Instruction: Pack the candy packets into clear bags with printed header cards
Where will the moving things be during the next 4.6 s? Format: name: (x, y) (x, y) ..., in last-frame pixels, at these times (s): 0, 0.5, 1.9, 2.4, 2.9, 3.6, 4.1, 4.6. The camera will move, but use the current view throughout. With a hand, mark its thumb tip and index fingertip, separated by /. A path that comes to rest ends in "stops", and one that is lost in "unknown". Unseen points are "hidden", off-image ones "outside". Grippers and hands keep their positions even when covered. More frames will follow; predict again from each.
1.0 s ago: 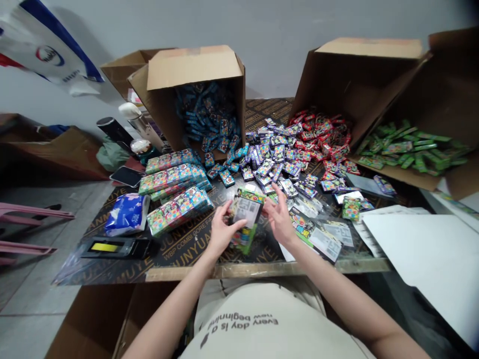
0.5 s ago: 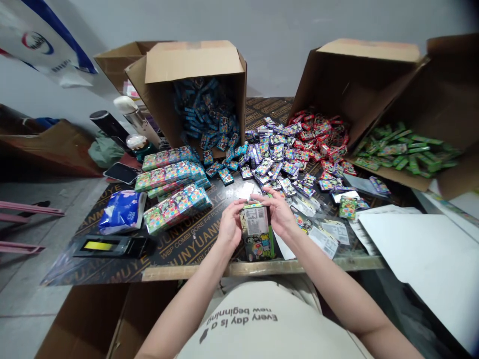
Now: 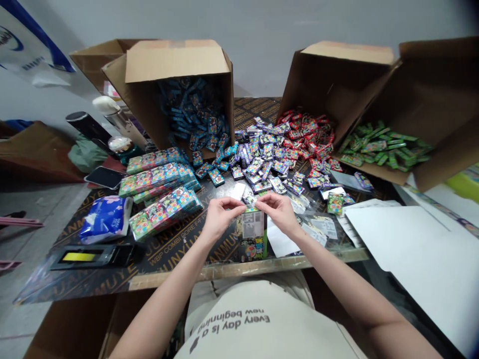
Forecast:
clear bag with green printed card: (254, 233) (254, 232) (254, 236) (225, 234) (229, 222) (239, 233) stops
left hand: (248, 208)/(245, 208) (244, 214)/(252, 210) (252, 214)/(251, 214) (235, 251)/(241, 225) (241, 218)/(245, 202) (233, 212)/(236, 210) stops
right hand: (256, 205)/(257, 205) (267, 207)/(265, 206) (247, 206)/(247, 202) (262, 215)/(263, 213) (264, 212)/(263, 212) (260, 212)/(258, 213) (262, 212)/(260, 215) (262, 215)/(259, 220)

